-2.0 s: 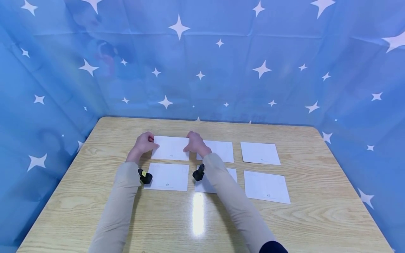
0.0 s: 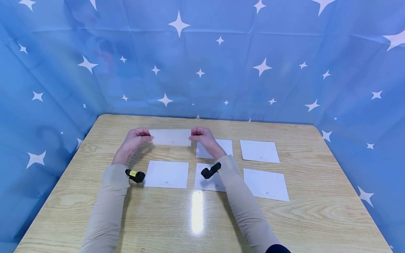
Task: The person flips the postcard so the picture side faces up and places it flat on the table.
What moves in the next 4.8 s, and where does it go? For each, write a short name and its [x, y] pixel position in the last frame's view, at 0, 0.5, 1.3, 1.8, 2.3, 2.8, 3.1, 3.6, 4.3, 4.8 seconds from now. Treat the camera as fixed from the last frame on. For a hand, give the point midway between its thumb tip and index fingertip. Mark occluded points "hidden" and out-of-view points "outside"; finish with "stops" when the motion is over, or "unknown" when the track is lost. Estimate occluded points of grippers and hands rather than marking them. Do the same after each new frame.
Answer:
red postcard with large characters and white back: [171, 137] [172, 137] [173, 138] [171, 138] [171, 139] [171, 141] [171, 143] stops
right hand: [194, 136] [194, 137] [195, 136] [194, 136] [195, 135] [194, 138] [194, 140] [193, 141] [191, 144] [193, 140]

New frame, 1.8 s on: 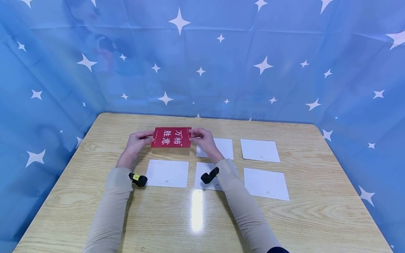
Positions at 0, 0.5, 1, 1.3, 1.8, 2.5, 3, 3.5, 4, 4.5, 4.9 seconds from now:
left hand: [158, 135] [158, 136] [159, 137] [159, 138] [160, 139] [161, 141] [157, 138] [172, 135] [194, 136] [207, 138] [209, 140]
right hand: [194, 135] [195, 134] [194, 137] [194, 139] [193, 140] [191, 143] [193, 139] [205, 134] [215, 135] [226, 138] [228, 142]

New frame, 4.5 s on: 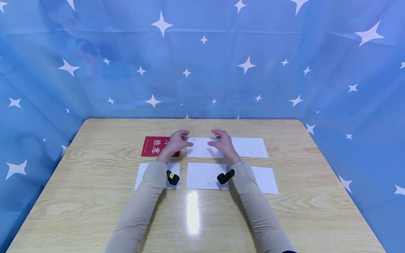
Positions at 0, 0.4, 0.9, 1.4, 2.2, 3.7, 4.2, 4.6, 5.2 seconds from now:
right hand: [215, 137] [217, 141] [219, 143] [219, 144] [227, 143] [231, 142] [231, 141] stops

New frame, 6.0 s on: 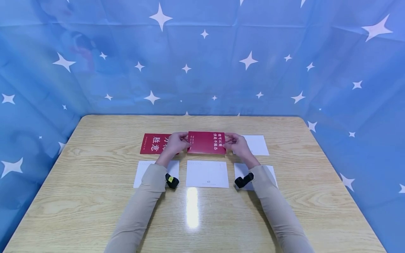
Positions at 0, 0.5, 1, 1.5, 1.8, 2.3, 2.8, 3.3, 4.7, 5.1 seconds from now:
blue postcard with white back: [249, 145] [249, 145] [249, 145] [249, 145] [249, 145] [249, 145] [250, 144] [250, 145] [257, 140] [258, 139]
left hand: [195, 139] [196, 140] [196, 145] [201, 142] [216, 136] [236, 135] [239, 140] [238, 141] [244, 134] [245, 135]
right hand: [229, 139] [227, 141] [226, 142] [230, 139] [247, 138] [265, 141] [268, 143] [268, 145] [281, 143] [283, 142]

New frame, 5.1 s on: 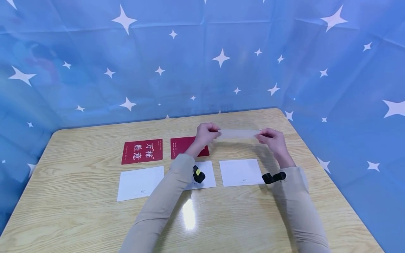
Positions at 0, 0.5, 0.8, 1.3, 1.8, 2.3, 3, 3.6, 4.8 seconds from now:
blue postcard with white back: [239, 134] [239, 138] [237, 138] [236, 141] [234, 143] stops
left hand: [226, 132] [226, 134] [224, 136] [223, 139] [223, 142] [226, 148] [207, 136] [194, 138] [155, 152]
right hand: [263, 135] [264, 138] [260, 140] [259, 138] [256, 140] [254, 142] [251, 134] [236, 134] [193, 144]

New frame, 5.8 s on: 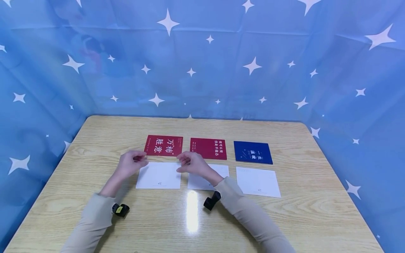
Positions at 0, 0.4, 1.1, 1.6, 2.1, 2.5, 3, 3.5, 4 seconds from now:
white postcard with red text: [159, 175] [159, 175] [159, 175] [159, 175] [158, 174] [157, 170] stops
left hand: [150, 159] [148, 164] [149, 167] [148, 167] [143, 169] stops

